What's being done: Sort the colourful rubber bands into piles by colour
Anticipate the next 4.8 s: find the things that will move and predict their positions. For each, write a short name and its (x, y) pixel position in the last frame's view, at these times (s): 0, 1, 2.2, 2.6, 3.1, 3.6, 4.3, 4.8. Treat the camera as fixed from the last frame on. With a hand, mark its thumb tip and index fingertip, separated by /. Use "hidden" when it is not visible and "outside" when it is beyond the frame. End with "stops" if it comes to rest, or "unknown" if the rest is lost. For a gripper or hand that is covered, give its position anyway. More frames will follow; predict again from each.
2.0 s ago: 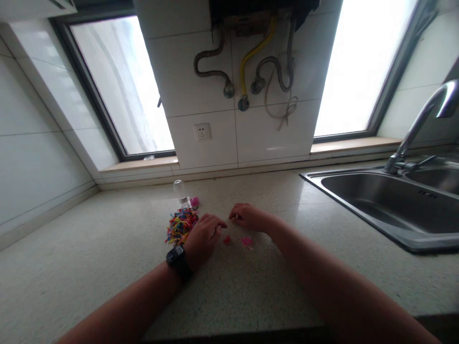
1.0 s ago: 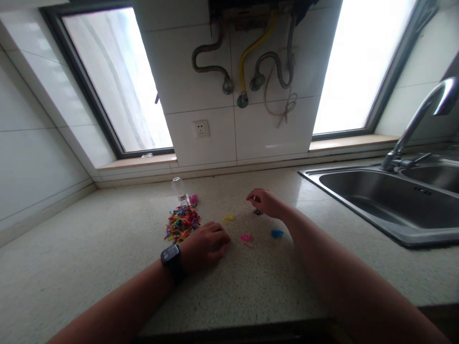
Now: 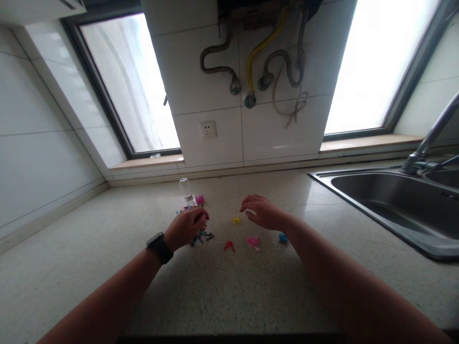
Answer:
dark rubber band: hidden hidden (210, 234) (210, 234) (208, 233) (209, 233) (262, 199) (265, 212)
left hand: (205, 217)/(208, 222) (222, 229)/(219, 230) (262, 308)/(276, 307) (267, 319)/(274, 321) (269, 324)/(273, 317) (269, 326)/(272, 317) (271, 325)/(273, 318) (266, 322)/(273, 321)
right hand: (248, 213)/(241, 213) (268, 196)/(264, 195) (269, 196)/(265, 193) (262, 196)/(256, 195) (221, 237)/(211, 238) (219, 238)/(211, 240) (266, 200)/(263, 200) (268, 208)/(266, 208)

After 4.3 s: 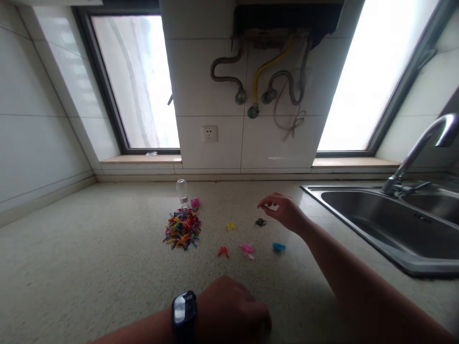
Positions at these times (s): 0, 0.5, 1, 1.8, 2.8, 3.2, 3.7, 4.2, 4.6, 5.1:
dark rubber band: (259, 207) (259, 220) (259, 223) hidden hidden hidden hidden hidden hidden hidden
blue rubber band: hidden hidden hidden hidden hidden (208, 226) (281, 250) (285, 253) stops
left hand: (262, 337)/(265, 329) (258, 334)/(265, 332) (259, 334)/(262, 333) (239, 278)/(245, 274) (197, 225)/(192, 227) (208, 226)/(205, 228) (281, 248)/(274, 246) (286, 250)/(278, 248) (279, 307)/(277, 304) (265, 339)/(270, 325)
right hand: (263, 209)/(260, 208) (263, 217)/(261, 217) (267, 215)/(264, 216) stops

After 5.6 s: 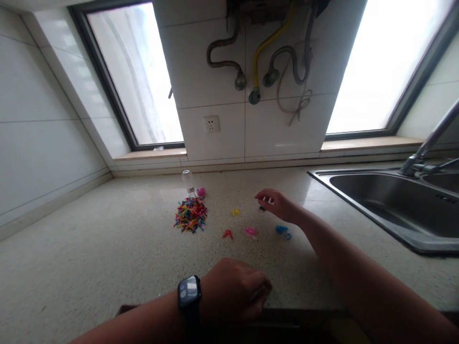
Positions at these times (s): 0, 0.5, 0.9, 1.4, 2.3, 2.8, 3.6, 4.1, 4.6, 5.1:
yellow rubber band: hidden hidden hidden hidden hidden (191, 202) (239, 207) (238, 212) stops
left hand: (262, 300)/(269, 291) (262, 299)/(269, 290) (261, 300)/(262, 295) (263, 299)/(263, 291) (263, 301)/(263, 289) (263, 303)/(259, 293) (260, 301)/(266, 293) (260, 301)/(267, 292) (257, 300)/(267, 295) (199, 212)/(204, 210)
right hand: (259, 202)/(255, 200) (221, 214)/(216, 211) (200, 213)/(197, 210) (192, 211)/(190, 212) (194, 209)/(194, 211) (191, 207)/(192, 206) (243, 205)/(242, 206) (250, 205)/(249, 205) (275, 194)/(272, 196) (273, 197)/(271, 198)

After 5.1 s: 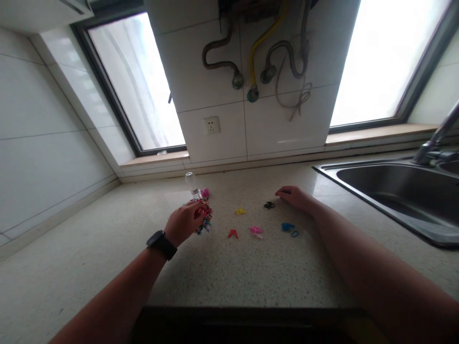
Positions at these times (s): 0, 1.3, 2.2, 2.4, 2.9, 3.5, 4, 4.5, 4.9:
pink rubber band: hidden (200, 209) (215, 221) (220, 222) (224, 221) (232, 224) (251, 226) stops
left hand: (204, 212)/(208, 210) (203, 211)/(202, 209) (213, 219)/(216, 219) (217, 223)/(221, 223) (224, 227)/(226, 221) (226, 231)/(233, 229) (244, 242)/(254, 226) (267, 293)/(278, 278) (267, 294)/(277, 285)

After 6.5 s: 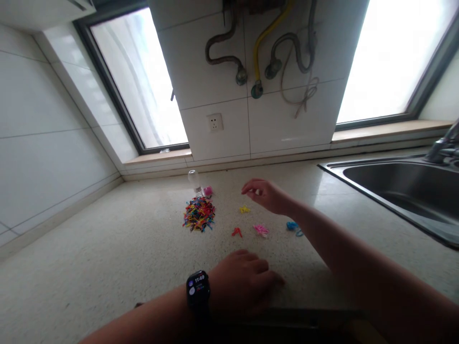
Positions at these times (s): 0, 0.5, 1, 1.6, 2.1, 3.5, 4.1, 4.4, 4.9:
red rubber band: hidden hidden hidden (209, 207) (204, 206) (236, 230) stops
left hand: (271, 299)/(282, 284) (272, 300)/(279, 283) (272, 300)/(279, 283) (272, 299)/(277, 282) (271, 299)/(274, 282) (268, 295)/(282, 283) (242, 254)/(250, 250) (209, 211)/(212, 209) (208, 215)/(208, 215)

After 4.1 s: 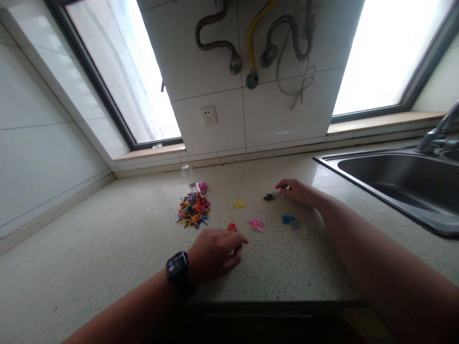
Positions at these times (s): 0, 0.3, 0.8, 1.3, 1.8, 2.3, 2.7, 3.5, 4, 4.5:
black rubber band: hidden hidden hidden (195, 214) (237, 219) (270, 198) (270, 203) stops
left hand: (237, 250)/(246, 245) (204, 207)/(206, 205) (202, 211)/(203, 211) (199, 210)/(200, 211) (236, 214)/(234, 216) (269, 197)/(266, 198) (263, 202)/(261, 203) (279, 296)/(290, 291) (283, 314)/(297, 302) (287, 319)/(292, 300)
right hand: (282, 189)/(276, 189) (281, 190)/(276, 190) (279, 191)/(276, 191) (278, 190)/(276, 192) (278, 188)/(277, 191) (278, 190)/(272, 190) (273, 195)/(264, 195) (278, 193)/(270, 195) (265, 188)/(258, 188) (209, 214)/(209, 213)

